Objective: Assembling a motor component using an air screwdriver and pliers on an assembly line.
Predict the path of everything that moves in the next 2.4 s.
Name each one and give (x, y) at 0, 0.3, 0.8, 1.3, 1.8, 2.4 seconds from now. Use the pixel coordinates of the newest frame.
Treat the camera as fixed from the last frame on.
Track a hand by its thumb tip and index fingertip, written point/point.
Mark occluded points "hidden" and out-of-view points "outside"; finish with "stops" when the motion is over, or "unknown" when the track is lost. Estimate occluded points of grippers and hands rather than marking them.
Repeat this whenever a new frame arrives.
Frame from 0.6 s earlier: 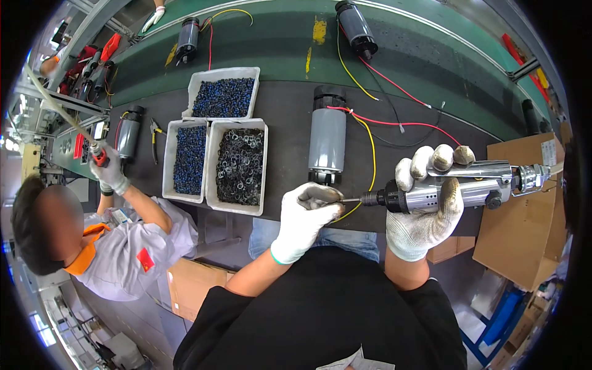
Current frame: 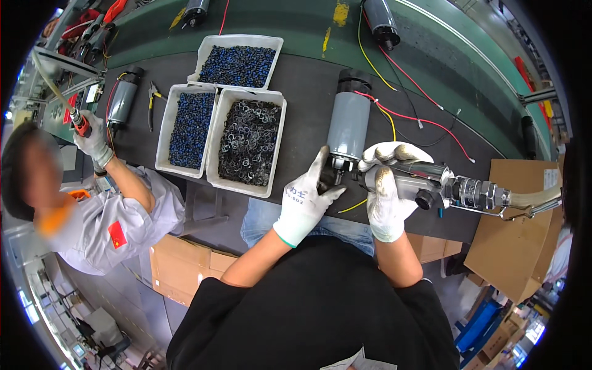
silver air screwdriver: (422, 185) (416, 188) (408, 175) (407, 173) (447, 210) (472, 183)
left hand: (341, 191)/(322, 145) (343, 191)/(327, 145) (345, 190)/(336, 148) (346, 189)/(337, 149) (317, 181)/(304, 146) (196, 121)/(191, 116)
right hand: (376, 174)/(397, 147) (365, 174)/(390, 148) (352, 161)/(376, 140) (356, 164)/(376, 145) (411, 206)/(425, 163) (456, 169)/(464, 147)

